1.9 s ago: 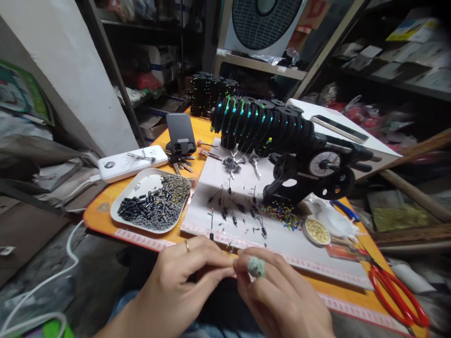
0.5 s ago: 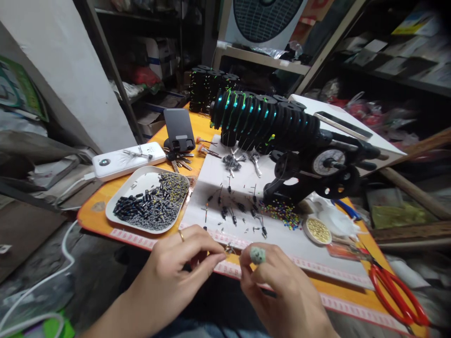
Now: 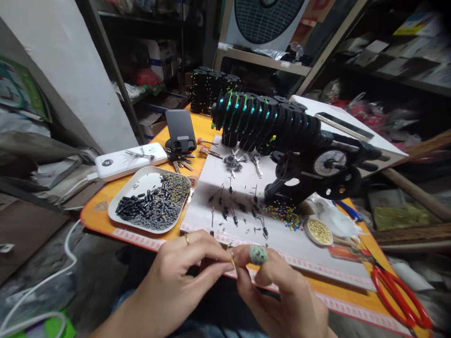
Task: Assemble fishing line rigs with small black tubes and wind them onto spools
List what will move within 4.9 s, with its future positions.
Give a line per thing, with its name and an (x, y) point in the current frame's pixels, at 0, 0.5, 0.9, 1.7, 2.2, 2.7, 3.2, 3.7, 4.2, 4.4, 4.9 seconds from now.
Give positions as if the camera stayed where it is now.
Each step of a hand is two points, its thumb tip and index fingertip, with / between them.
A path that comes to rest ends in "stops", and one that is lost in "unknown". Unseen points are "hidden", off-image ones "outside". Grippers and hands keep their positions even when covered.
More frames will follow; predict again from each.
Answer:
left hand: (224, 261)/(234, 268) (215, 253)/(222, 262) (218, 256)/(229, 264) (222, 263)/(229, 271) (220, 258)/(221, 266) (222, 261)/(232, 265) (217, 255)/(217, 258) (215, 259)/(218, 264) (212, 264)/(222, 260) (217, 266)/(231, 271) (216, 261)/(225, 272)
right hand: (246, 274)/(253, 292) (254, 270)/(271, 277) (246, 275)/(241, 284) (246, 274)/(254, 286) (236, 269)/(226, 267) (239, 258)/(233, 269) (233, 256)/(225, 256) (234, 264)/(226, 261) (238, 268)/(233, 268) (238, 270)/(233, 270) (233, 269)/(228, 270)

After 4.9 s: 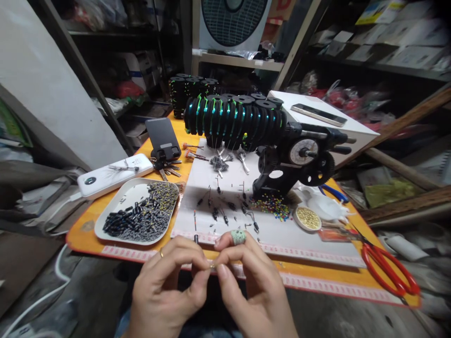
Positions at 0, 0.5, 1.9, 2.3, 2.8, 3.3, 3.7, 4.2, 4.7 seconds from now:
fishing line rig with small black tube: (196, 238) (198, 240) (217, 245) (221, 215) (225, 219) (229, 221) (232, 224) (238, 225) (244, 223)
left hand: (204, 263)/(210, 273) (210, 268)/(211, 280) (202, 250)/(213, 249) (220, 239)/(225, 242) (232, 238)/(234, 245) stops
right hand: (221, 268)/(215, 271) (222, 269)/(216, 273) (229, 255)/(225, 257) (244, 246)/(242, 248) (252, 247)/(250, 246) (254, 244)/(250, 242) (257, 246)/(254, 245) (262, 249)/(259, 244) (265, 248)/(263, 245)

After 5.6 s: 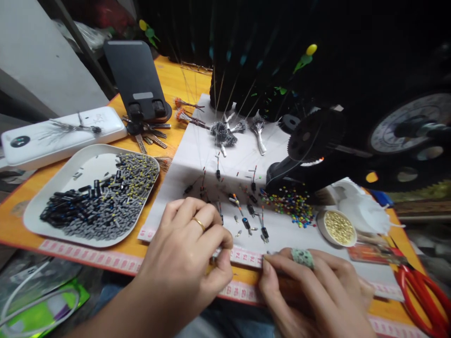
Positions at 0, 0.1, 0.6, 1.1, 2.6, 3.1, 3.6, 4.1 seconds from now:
fishing line rig with small black tube: (245, 223) (239, 218) (229, 221) (244, 224) (229, 249) (194, 285) (208, 277) (191, 276)
left hand: (223, 242)/(225, 250) (226, 248)/(233, 259) (235, 280)/(251, 300) (217, 247)/(222, 255) (221, 323)/(226, 311) (236, 314)/outside outside (227, 335)/outside
right hand: (268, 261)/(269, 259) (268, 266)/(269, 266) (268, 277)/(266, 281) (272, 264)/(271, 264) outside outside outside outside

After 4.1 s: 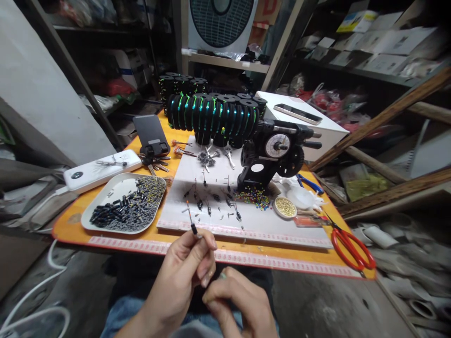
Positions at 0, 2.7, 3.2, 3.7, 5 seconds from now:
red-handled scissors: (347, 244) hidden (321, 253) stops
fishing line rig with small black tube: (194, 228) (194, 225) (193, 229) (174, 247) (159, 223)
left hand: (211, 238)/(214, 253) (202, 246)/(213, 258) (204, 272)/(214, 283) (179, 267)/(189, 302) (156, 229)/(169, 245)

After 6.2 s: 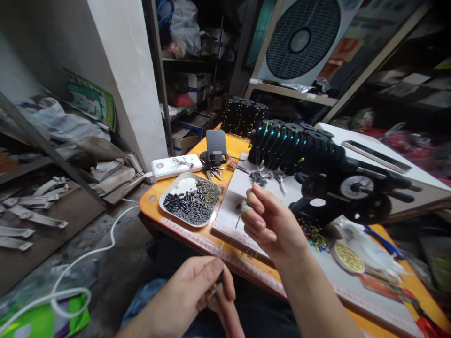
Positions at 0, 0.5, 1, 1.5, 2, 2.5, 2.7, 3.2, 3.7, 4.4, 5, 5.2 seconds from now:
fishing line rig with small black tube: (217, 286) (234, 211) (233, 229) (225, 258) (215, 282) (214, 293) (217, 288) (253, 216) (227, 248) (222, 280) (214, 253) (212, 256)
left hand: (223, 255)/(232, 297) (236, 212)/(249, 220) (235, 220)/(240, 248) (227, 246)/(237, 277) (221, 257)/(232, 292) (221, 269)/(233, 310) (222, 264)/(239, 284) (246, 203)/(252, 198) (241, 230)/(236, 245) (230, 250)/(233, 268) (221, 240)/(221, 224) (215, 257)/(214, 225)
right hand: (252, 185)/(259, 210) (240, 193)/(223, 200) (248, 181)/(258, 207) (249, 180)/(257, 206) (249, 182)/(256, 206) (251, 182)/(258, 207) (253, 181)/(259, 206) (259, 169)/(272, 201) (252, 179)/(260, 205) (252, 180)/(259, 205) (260, 179)/(253, 175) (253, 170)/(252, 164)

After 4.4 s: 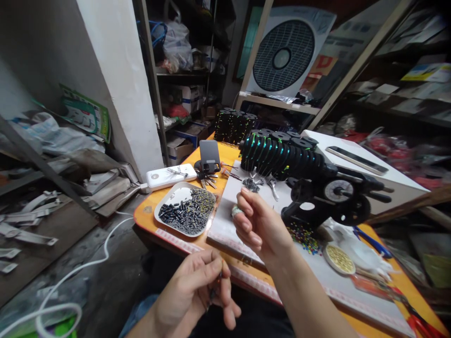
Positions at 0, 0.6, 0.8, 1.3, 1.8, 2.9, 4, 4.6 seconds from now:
fishing line rig with small black tube: (215, 289) (208, 262) (206, 266) (247, 224) (232, 271) (226, 303) (234, 259) (215, 254)
left hand: (223, 258)/(226, 276) (215, 249)/(216, 232) (210, 267)/(208, 234) (247, 228)/(251, 215) (232, 251)/(242, 283) (222, 277)/(228, 308) (238, 247)/(241, 274) (222, 266)/(231, 300)
right hand: (241, 188)/(249, 212) (249, 187)/(244, 183) (243, 178)/(242, 173) (256, 191)/(253, 216) (248, 200)/(256, 225) (251, 200)/(257, 226) (248, 195)/(256, 224) (247, 196)/(254, 224)

